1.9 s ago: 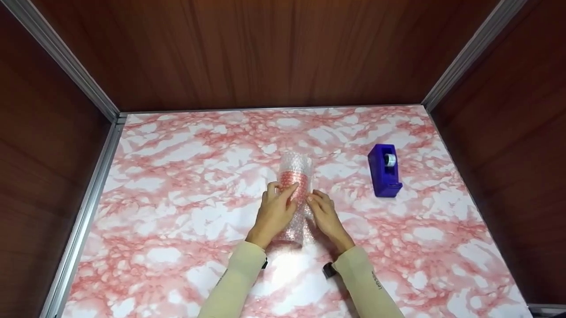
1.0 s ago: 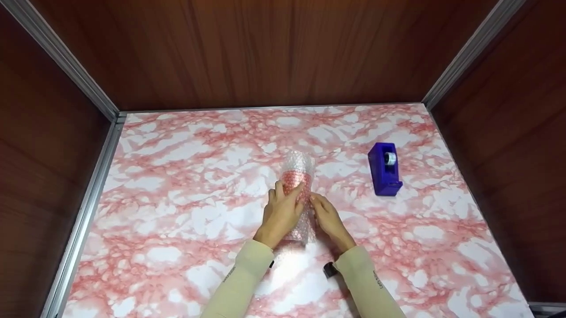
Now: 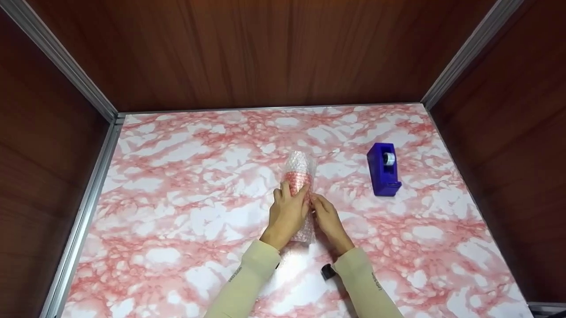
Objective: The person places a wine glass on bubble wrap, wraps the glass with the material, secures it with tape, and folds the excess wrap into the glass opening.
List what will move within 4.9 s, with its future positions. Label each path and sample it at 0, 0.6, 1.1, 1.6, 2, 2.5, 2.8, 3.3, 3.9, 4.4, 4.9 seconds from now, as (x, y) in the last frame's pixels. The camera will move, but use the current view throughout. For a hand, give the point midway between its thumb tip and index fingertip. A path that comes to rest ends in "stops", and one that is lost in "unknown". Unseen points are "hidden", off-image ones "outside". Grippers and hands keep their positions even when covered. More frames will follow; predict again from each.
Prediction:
left hand: (312, 188) (313, 188) (310, 188) (307, 188) (302, 189) (299, 191) (297, 193) (296, 194) (291, 197) (295, 187) (303, 189)
right hand: (313, 193) (317, 191) (321, 189) (325, 189) (324, 188) (321, 189) (319, 190) (316, 191) (306, 194) stops

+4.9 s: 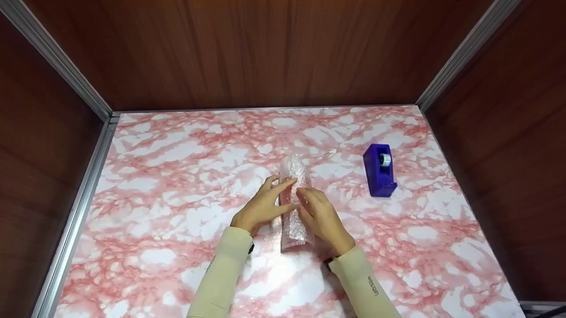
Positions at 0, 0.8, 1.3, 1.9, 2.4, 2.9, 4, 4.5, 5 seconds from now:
piece of clear tape: hidden hidden hidden hidden hidden (395, 182) (394, 192) (389, 191) (375, 196)
right hand: (303, 195) (308, 196) (371, 170) (395, 174) (398, 172) (400, 175) (399, 191) (388, 192) (379, 196)

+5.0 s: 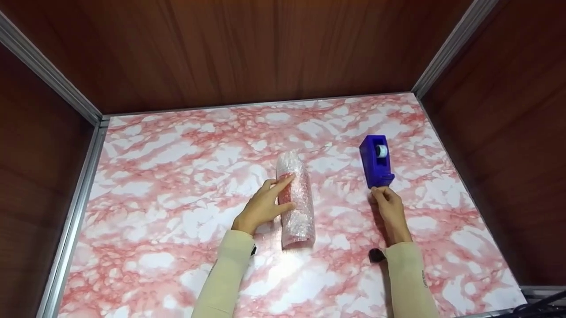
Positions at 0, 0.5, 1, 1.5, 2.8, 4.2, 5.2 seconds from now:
red wine glass in bubble wrap: (295, 199) (296, 199) (296, 200) (298, 199) (298, 199) (298, 189) (302, 186)
piece of clear tape: (372, 188) (350, 186) (322, 182) (297, 187) hidden hidden hidden
right hand: (377, 188) (355, 187) (328, 184) (301, 189) (309, 188) (307, 178) (312, 190)

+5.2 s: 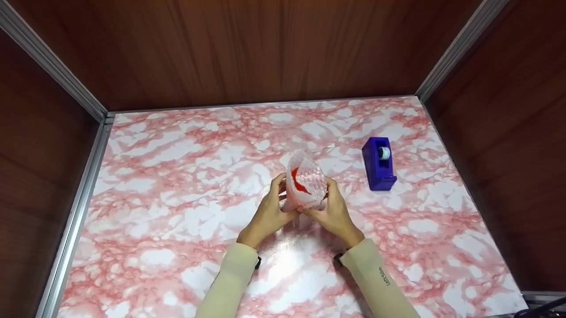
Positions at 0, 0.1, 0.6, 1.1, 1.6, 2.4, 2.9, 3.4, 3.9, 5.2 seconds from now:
left hand: (300, 188) (301, 189) (296, 193) (304, 194) (305, 194) (306, 194) (305, 194) (306, 194) (308, 197) (307, 199)
right hand: (314, 190) (314, 191) (314, 192) (314, 191) (315, 192) (326, 190) (319, 192) (319, 196) (319, 197) (310, 192)

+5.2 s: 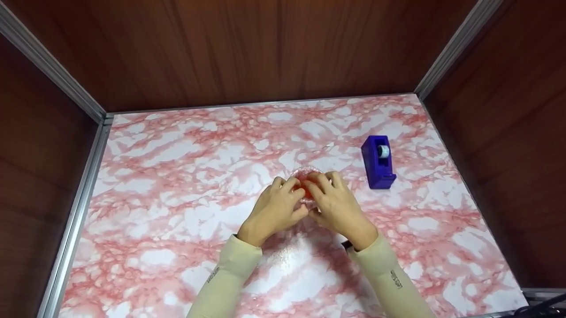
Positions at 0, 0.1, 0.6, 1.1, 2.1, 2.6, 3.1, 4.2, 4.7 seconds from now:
right hand: (310, 191) (312, 190) (310, 187) (316, 201) (310, 192) stops

